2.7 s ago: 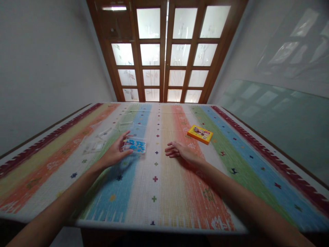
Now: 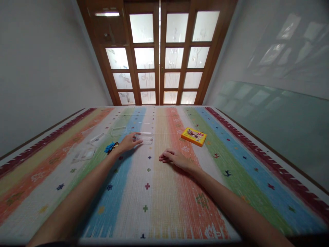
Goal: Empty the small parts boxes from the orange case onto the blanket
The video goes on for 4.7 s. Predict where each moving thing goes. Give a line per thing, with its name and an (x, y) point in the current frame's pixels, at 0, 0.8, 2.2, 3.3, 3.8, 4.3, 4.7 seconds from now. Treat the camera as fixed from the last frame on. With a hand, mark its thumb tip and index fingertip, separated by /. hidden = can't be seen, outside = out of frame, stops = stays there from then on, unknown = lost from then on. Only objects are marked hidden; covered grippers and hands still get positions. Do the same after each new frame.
clear plastic parts box: (145, 134) (137, 124) (134, 126) stops
orange plastic case: (194, 137) (194, 137) (193, 136) (182, 157) (171, 169) (122, 146) (98, 136)
bunch of small green pieces: hidden hidden hidden (177, 165) (166, 178) (122, 154) (101, 143)
left hand: (141, 140)/(141, 135) (134, 136)/(139, 136) (120, 144)/(122, 142) (136, 149)/(139, 148) (161, 160)/(164, 154) (112, 144)/(113, 138) (87, 135)/(87, 130)
right hand: (161, 154)/(162, 159) (161, 155)/(162, 160) (191, 136)/(193, 132) (183, 142)/(181, 145) (174, 146)/(173, 148) (168, 148)/(167, 153) (168, 151)/(167, 156)

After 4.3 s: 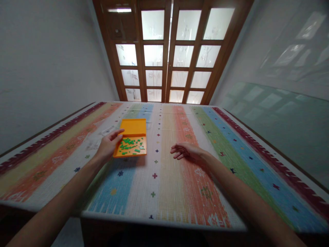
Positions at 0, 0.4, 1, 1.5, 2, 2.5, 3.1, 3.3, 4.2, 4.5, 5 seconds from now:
orange plastic case: (132, 138) (110, 127) (110, 120) (120, 119) (126, 120) (136, 118) (152, 139) (163, 144) (176, 135) (171, 130) (165, 123)
bunch of small green pieces: (131, 145) (112, 134) (113, 135) (118, 137) (118, 138) (118, 138) (118, 138) (118, 138) (118, 138) (118, 138) hidden
left hand: (124, 135)/(124, 130) (101, 125)/(100, 120) (106, 123)/(108, 118) (115, 125)/(118, 120) (119, 129)/(123, 126) (125, 129)/(130, 125) (144, 135)/(145, 131) (156, 141)/(158, 137) (145, 145)/(131, 132) (140, 142)/(127, 133) (141, 143)/(132, 134)
right hand: (175, 143)/(173, 148) (175, 146)/(173, 150) (174, 149)/(174, 153) (176, 149)/(175, 152) (176, 149)/(174, 153) (166, 153)/(163, 154) (154, 158)/(154, 152) (157, 168)/(162, 168) (170, 145)/(173, 147) (168, 141)/(170, 142) (162, 132)/(162, 133)

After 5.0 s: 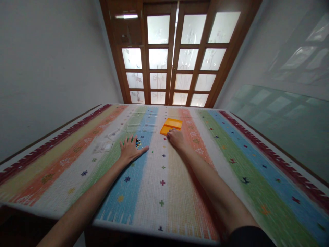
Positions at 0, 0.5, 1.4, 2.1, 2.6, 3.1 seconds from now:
left hand: (147, 147)/(138, 137) (148, 148)/(139, 135) (147, 146)/(141, 137) (145, 148)/(141, 137) (142, 144)/(143, 140) (141, 145)/(144, 139)
right hand: (168, 136)/(168, 137) (172, 142)/(172, 141) (173, 141)/(172, 137) (175, 138)/(176, 138) stops

